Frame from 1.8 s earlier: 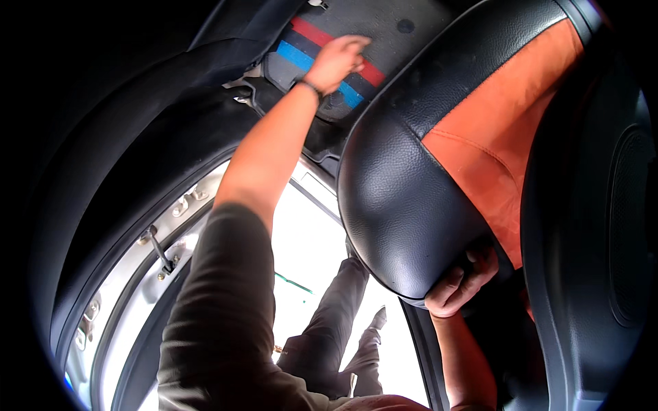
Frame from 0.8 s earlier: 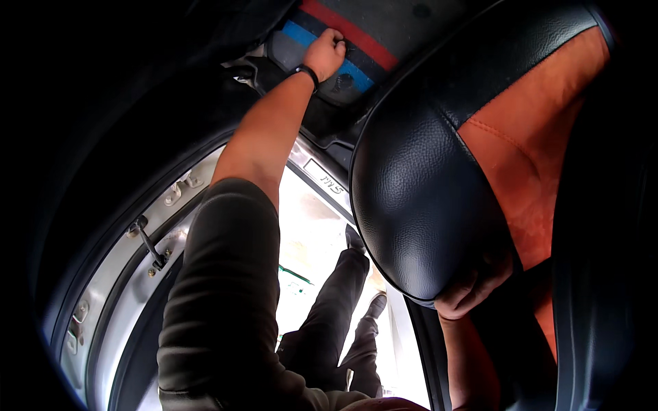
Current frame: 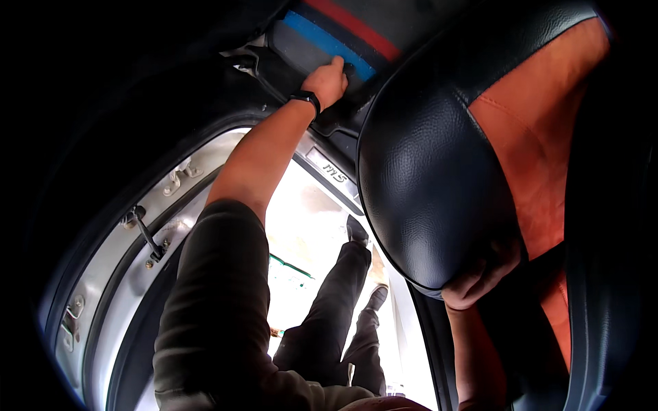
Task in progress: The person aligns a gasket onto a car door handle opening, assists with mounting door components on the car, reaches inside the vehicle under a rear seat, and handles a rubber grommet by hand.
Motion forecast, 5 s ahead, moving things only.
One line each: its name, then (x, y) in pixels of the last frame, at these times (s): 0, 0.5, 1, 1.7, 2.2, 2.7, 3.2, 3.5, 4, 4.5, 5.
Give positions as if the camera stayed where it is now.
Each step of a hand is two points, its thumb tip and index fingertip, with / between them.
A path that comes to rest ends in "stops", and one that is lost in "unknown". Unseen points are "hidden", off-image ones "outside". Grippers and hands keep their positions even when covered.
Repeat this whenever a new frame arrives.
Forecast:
round black rubber grommet: (349, 70) (349, 70) (347, 70) (292, 362) hidden hidden hidden hidden hidden hidden hidden
white rear car door: (132, 349) (132, 349) (132, 349) (132, 349) (132, 349) (132, 349) (132, 349) (132, 349) (152, 357) (187, 405) outside
left hand: (345, 77)/(339, 70) (345, 76)/(330, 71) (341, 72)/(332, 65) (302, 309)/(302, 313) (308, 399)/(306, 401) (318, 410)/(315, 406) outside outside outside outside outside
right hand: (484, 258)/(497, 232) (484, 258)/(494, 233) (484, 256)/(495, 232) (489, 231)/(503, 212) (293, 400)/(289, 393) (318, 405)/(311, 400) outside outside outside outside outside

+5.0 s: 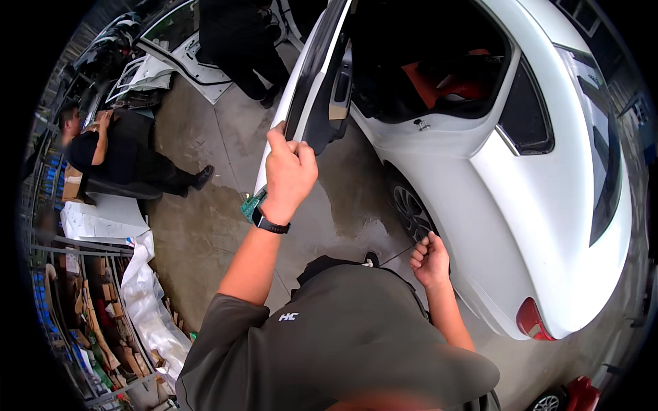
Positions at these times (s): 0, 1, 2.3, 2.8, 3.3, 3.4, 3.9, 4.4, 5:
round black rubber grommet: hidden (259, 237) (181, 251) (159, 225) (153, 235) (148, 235) (141, 239) (139, 236) (148, 243)
white rear car door: (314, 87) (344, 105) stops
left hand: (329, 144)/(311, 124) (233, 225)/(263, 204) (179, 248)/(181, 245) (157, 229)/(159, 227) (152, 236)/(153, 236) (148, 236)/(150, 235) (141, 240)/(146, 236) (140, 239)/(141, 236) (150, 245)/(149, 245)
right hand: (441, 244)/(436, 256) (347, 233)/(347, 242) (177, 242)/(184, 244) (158, 223)/(164, 226) (152, 234)/(156, 232) (150, 236)/(152, 233) (143, 239)/(141, 235) (141, 237)/(141, 233) (151, 245)/(152, 242)

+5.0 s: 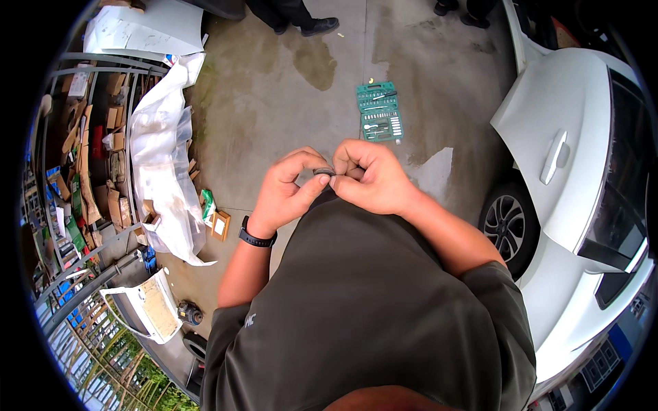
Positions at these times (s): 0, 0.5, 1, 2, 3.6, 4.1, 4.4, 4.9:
round black rubber grommet: (324, 172) (325, 162) (324, 169) (332, 192) (319, 156) (318, 155) (317, 154) (310, 149)
left hand: (328, 177)/(324, 175) (328, 170)/(326, 159) (334, 176)/(328, 163) (321, 182)/(314, 192) (318, 156)/(312, 163) (318, 156)/(308, 157) (318, 154)/(309, 156) (312, 148)/(303, 152)
right hand: (335, 180)/(345, 178) (342, 168)/(347, 160) (339, 165)/(348, 163) (341, 179)/(338, 190) (334, 168)/(337, 165) (336, 160)/(337, 157) (333, 158)/(335, 159) (326, 156)/(330, 154)

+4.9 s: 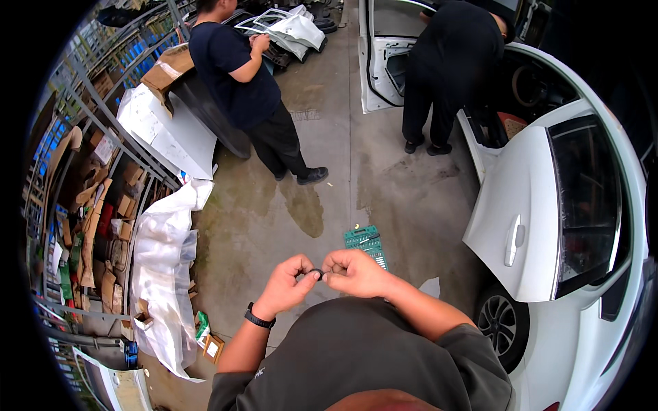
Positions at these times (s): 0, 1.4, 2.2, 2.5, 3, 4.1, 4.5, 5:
round black rubber grommet: (316, 274) (333, 267) (334, 267) (335, 270) (326, 255) (324, 201) (315, 157) (307, 137)
left hand: (317, 275)/(311, 277) (331, 263)/(330, 272) (333, 266)/(328, 273) (331, 267)/(327, 273) (324, 256)/(325, 262) (322, 201)/(320, 206) (313, 158)/(307, 161) (302, 142)/(307, 134)
right hand: (327, 279)/(330, 278) (345, 272)/(343, 274) (346, 272)/(347, 274) (342, 269)/(344, 274) (364, 241)/(355, 250) (377, 204)/(371, 206) (320, 154)/(322, 159) (310, 135)/(311, 142)

